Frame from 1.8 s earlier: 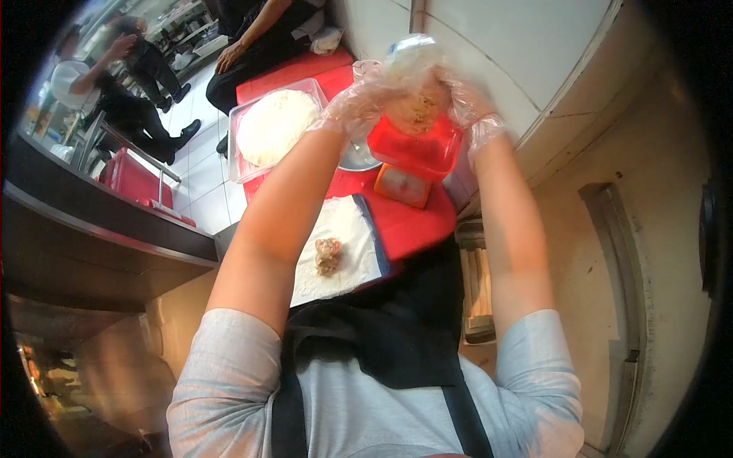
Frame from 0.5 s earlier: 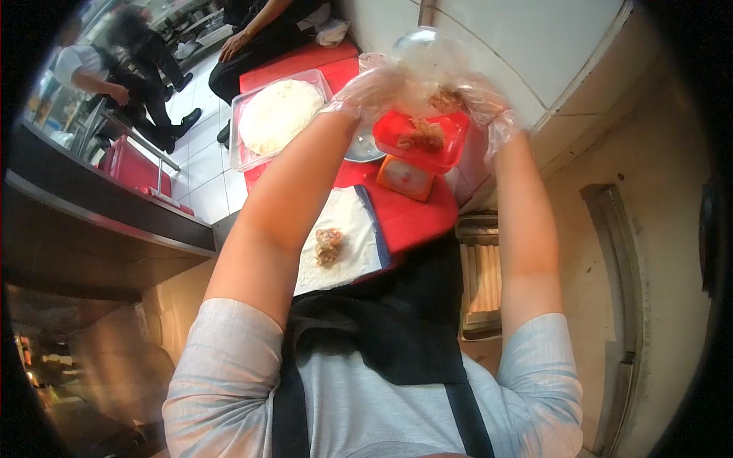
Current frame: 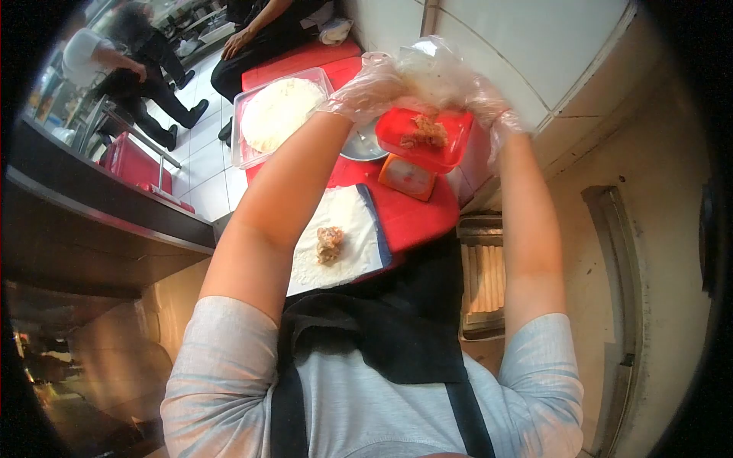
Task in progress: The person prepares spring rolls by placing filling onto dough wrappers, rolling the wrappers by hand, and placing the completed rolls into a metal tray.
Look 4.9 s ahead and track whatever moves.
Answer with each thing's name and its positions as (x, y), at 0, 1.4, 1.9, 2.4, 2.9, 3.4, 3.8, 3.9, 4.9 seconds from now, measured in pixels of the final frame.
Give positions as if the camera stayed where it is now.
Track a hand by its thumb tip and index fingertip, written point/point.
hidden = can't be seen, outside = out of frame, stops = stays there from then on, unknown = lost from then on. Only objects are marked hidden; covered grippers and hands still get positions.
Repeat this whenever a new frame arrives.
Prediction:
clear plastic bag of filling: (431, 73) (422, 70) (366, 128) (308, 197) (264, 260) (273, 231) (266, 175) (283, 170) (281, 168)
left hand: (429, 88)/(436, 75) (424, 84)/(421, 74) (333, 82)/(330, 71) (237, 188)/(265, 160) (263, 271)/(263, 248) (272, 247)/(272, 225) (281, 180)/(285, 172) (294, 180)/(300, 166) (332, 262)/(327, 252)
right hand: (439, 92)/(436, 76) (446, 69)/(439, 60) (376, 53)/(370, 56) (233, 177)/(217, 167) (278, 266)/(284, 242) (282, 233)/(277, 216) (365, 211)/(355, 205) (374, 219)/(367, 210) (335, 256)/(329, 249)

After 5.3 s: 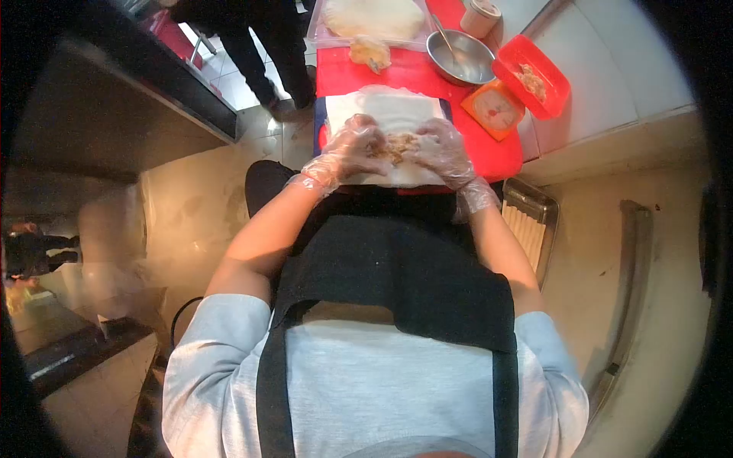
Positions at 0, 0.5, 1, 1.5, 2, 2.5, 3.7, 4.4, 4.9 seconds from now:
lump of meat filling: (396, 147) (390, 150) (410, 148) (416, 148) (421, 151) (397, 151) (366, 151) (364, 150) (382, 149)
left hand: (387, 157)/(385, 138) (378, 158)/(379, 137) (405, 153)/(404, 149) (408, 157)/(405, 147) (416, 158)/(411, 151) (383, 154)/(389, 149) (356, 157)/(356, 150) (352, 159)/(354, 148) (369, 158)/(370, 134)
right hand: (406, 159)/(415, 136) (402, 162)/(404, 141) (420, 160)/(418, 143) (424, 158)/(424, 140) (427, 155)/(427, 148) (403, 152)/(404, 148) (368, 151)/(373, 150) (363, 157)/(366, 146) (392, 169)/(391, 141)

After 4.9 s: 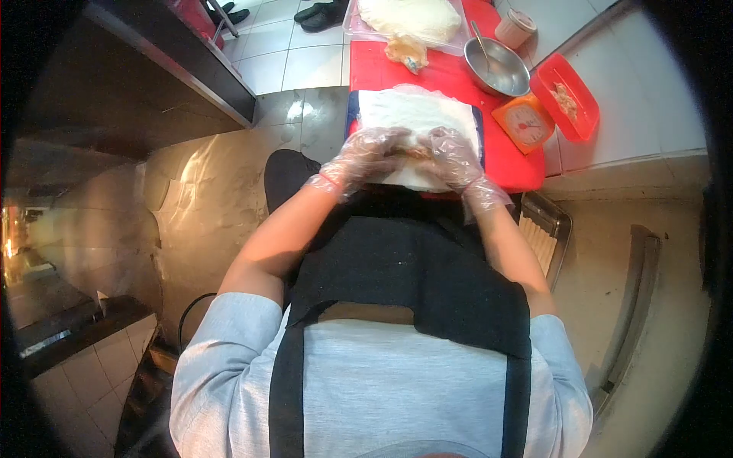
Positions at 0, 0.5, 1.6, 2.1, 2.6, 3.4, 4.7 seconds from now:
lump of meat filling: (412, 151) (433, 154) (444, 158) (440, 158) (440, 156) (426, 154) hidden
left hand: (400, 159)/(404, 135) (427, 160)/(428, 141) (440, 164)/(440, 157) (428, 161)/(431, 153) (435, 162)/(438, 149) (390, 161)/(397, 129) (409, 164)/(407, 147)
right hand: (421, 172)/(422, 143) (440, 162)/(443, 148) (458, 164)/(459, 160) (451, 165)/(453, 152) (441, 164)/(442, 149) (459, 167)/(468, 138) (447, 155)/(450, 149)

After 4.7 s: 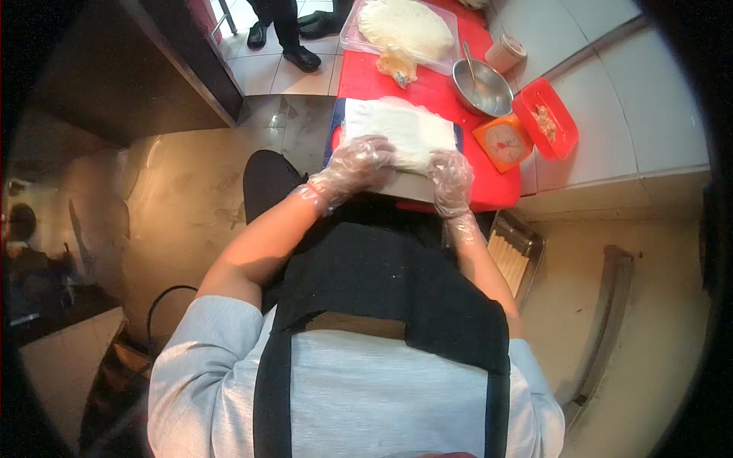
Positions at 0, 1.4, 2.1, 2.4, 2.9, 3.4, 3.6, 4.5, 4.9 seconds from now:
left hand: (388, 173)/(388, 157) (377, 164)/(386, 141) (407, 163)/(398, 154) (417, 167)/(412, 157) (396, 168)/(394, 157) (418, 164)/(422, 154) (405, 167)/(402, 158) (368, 162)/(377, 143) (385, 166)/(390, 144)
right hand: (426, 167)/(429, 161) (428, 170)/(429, 146) (410, 160)/(414, 160) (415, 163)/(417, 158) (433, 175)/(433, 162) (416, 166)/(409, 147) (418, 172)/(414, 157) (380, 161)/(378, 148) (418, 172)/(420, 155)

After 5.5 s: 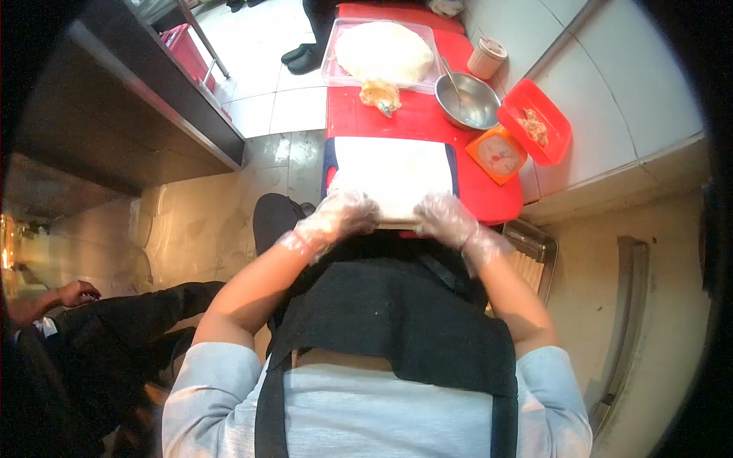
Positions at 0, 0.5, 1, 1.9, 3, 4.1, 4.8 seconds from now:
spring roll wrapper: (394, 204) (377, 208) (387, 201) (381, 176) (374, 175) (370, 175) (380, 179)
left hand: (370, 216)/(372, 209) (346, 208)/(346, 201) (381, 208)/(383, 202) (396, 214)/(397, 182) stops
right hand: (418, 224)/(420, 215) (401, 220)/(398, 209) (404, 204)/(400, 198) (421, 117)/(432, 94) (409, 150)/(406, 157) (404, 123)/(392, 143) (427, 142)/(423, 158)

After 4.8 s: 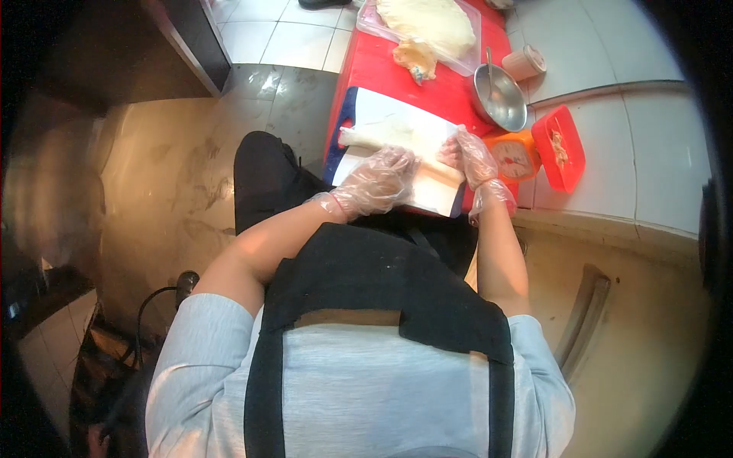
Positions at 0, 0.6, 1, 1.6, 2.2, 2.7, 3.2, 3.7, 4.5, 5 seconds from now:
spring roll wrapper: (401, 149) (407, 149) (417, 153) (414, 154) (427, 121) (451, 125) (497, 134) (484, 158) (484, 168) (494, 174)
left hand: (403, 187)/(415, 162) (407, 194)/(421, 161) (395, 169)/(410, 156) (401, 158)/(402, 145) (417, 127)/(417, 118) (460, 133)/(463, 109) (553, 133)/(542, 121) (494, 152)/(486, 123) (529, 165)/(516, 141) (523, 175)/(523, 145)
right hand: (454, 125)/(442, 137) (462, 114)/(450, 132) (439, 152)/(440, 138) (426, 170)/(433, 162) (431, 131)/(434, 129) (461, 131)/(468, 127) (449, 181)/(440, 146) (496, 166)/(511, 129) (527, 145)/(532, 123) (529, 181)/(526, 153)

